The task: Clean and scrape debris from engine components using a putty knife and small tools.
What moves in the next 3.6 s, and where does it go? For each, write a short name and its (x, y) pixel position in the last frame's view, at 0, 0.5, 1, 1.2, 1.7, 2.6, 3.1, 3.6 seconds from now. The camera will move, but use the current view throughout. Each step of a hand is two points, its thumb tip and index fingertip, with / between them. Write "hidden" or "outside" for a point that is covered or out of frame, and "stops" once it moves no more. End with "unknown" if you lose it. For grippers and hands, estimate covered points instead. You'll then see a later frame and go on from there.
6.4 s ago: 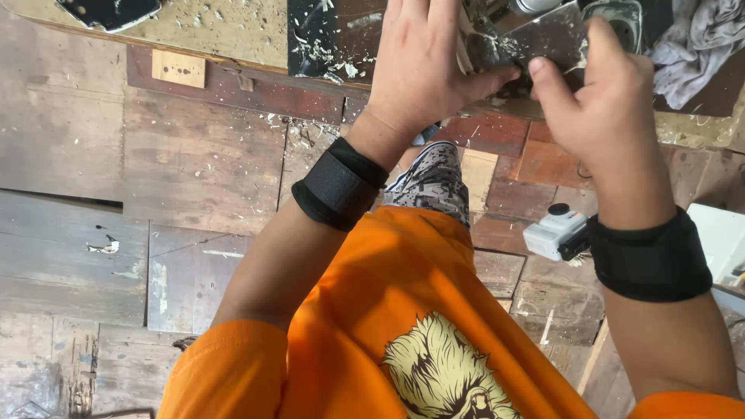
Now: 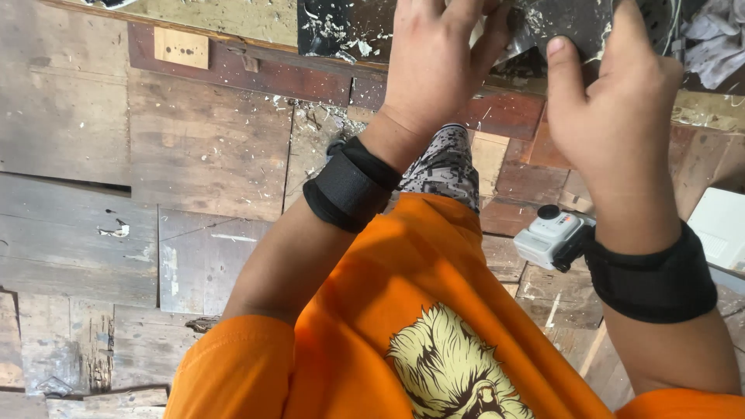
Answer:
putty knife with wooden handle: (576, 41) (577, 41) (578, 38) (595, 37) (643, 88) (626, 111) (601, 81) (565, 104)
left hand: (498, 18)/outside (490, 29)/(488, 3) (493, 17)/outside (492, 16)/outside (501, 11)/outside outside (511, 16)/outside outside
right hand: (563, 45)/outside (562, 48)/(591, 4) (554, 35)/outside (577, 50)/(582, 39) (619, 96)/(627, 82) (607, 124)/(618, 84) (585, 99)/(592, 69) (547, 118)/(599, 79)

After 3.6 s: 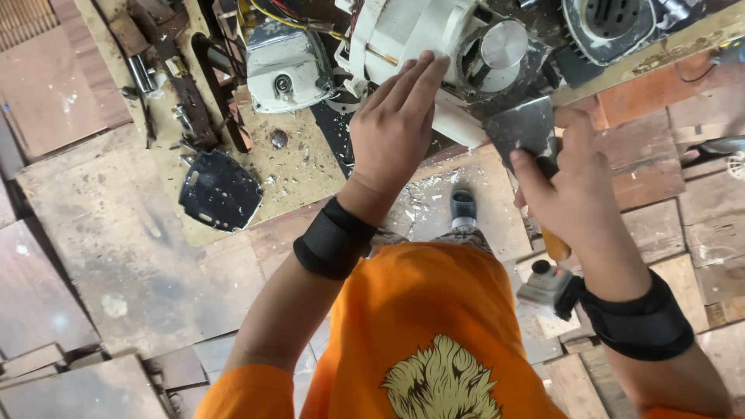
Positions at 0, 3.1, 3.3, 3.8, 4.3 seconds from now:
putty knife with wooden handle: (527, 140) (529, 131) (519, 116) (489, 112) (482, 114)
right hand: (518, 156)/(545, 109) (524, 145)/(535, 120) (514, 130)/(511, 95) (483, 125)/(480, 94) (483, 128)/(489, 105)

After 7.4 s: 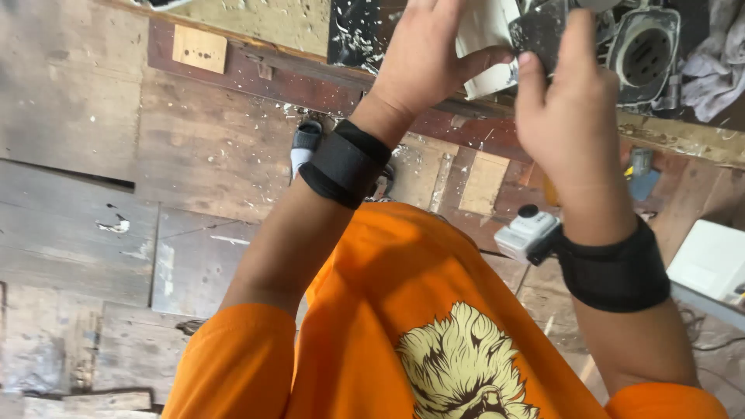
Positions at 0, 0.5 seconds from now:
putty knife with wooden handle: (544, 42) (571, 116)
right hand: (531, 60)/(556, 31) (555, 119)/(566, 109)

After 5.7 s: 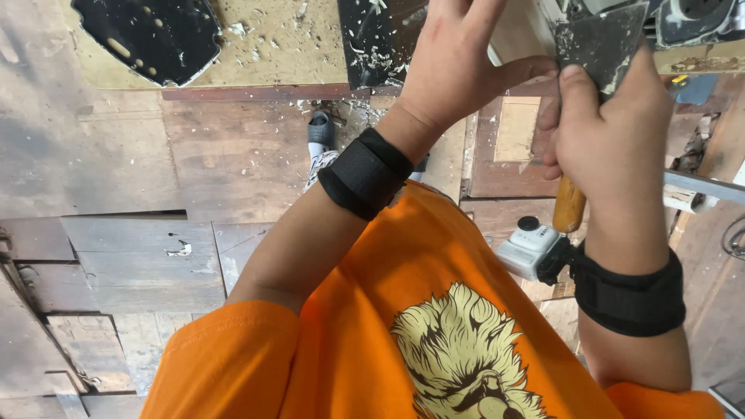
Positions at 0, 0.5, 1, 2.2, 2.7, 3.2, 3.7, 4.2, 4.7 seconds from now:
putty knife with wooden handle: (597, 61) (581, 57) (570, 72) (560, 115) (555, 111) (548, 96) (540, 103) (544, 95) (539, 90)
right hand: (572, 68)/(575, 50) (562, 66)/(574, 41) (546, 78)/(564, 47) (520, 148)/(564, 77) (518, 140)/(554, 69) (516, 128)/(554, 57) (515, 125)/(555, 56) (512, 119)/(555, 51) (514, 112)/(554, 46)

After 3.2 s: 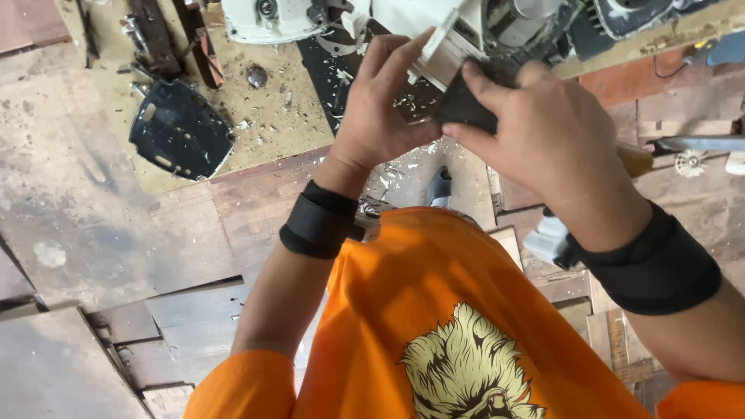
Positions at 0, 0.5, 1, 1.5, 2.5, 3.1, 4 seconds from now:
putty knife with wooden handle: (475, 105) (471, 113) (468, 106) (461, 103) (464, 110) (466, 114) (480, 147)
left hand: (443, 126)/(428, 29) (443, 126)/(428, 43) (437, 115)/(413, 42) (438, 120)/(423, 47) (443, 126)/(425, 56) (438, 121)/(420, 58) (448, 98)/(422, 49)
right hand: (454, 139)/(470, 71) (454, 137)/(472, 70) (447, 133)/(463, 68) (446, 127)/(461, 64) (452, 142)/(468, 73) (456, 145)/(471, 76) (453, 175)/(475, 106)

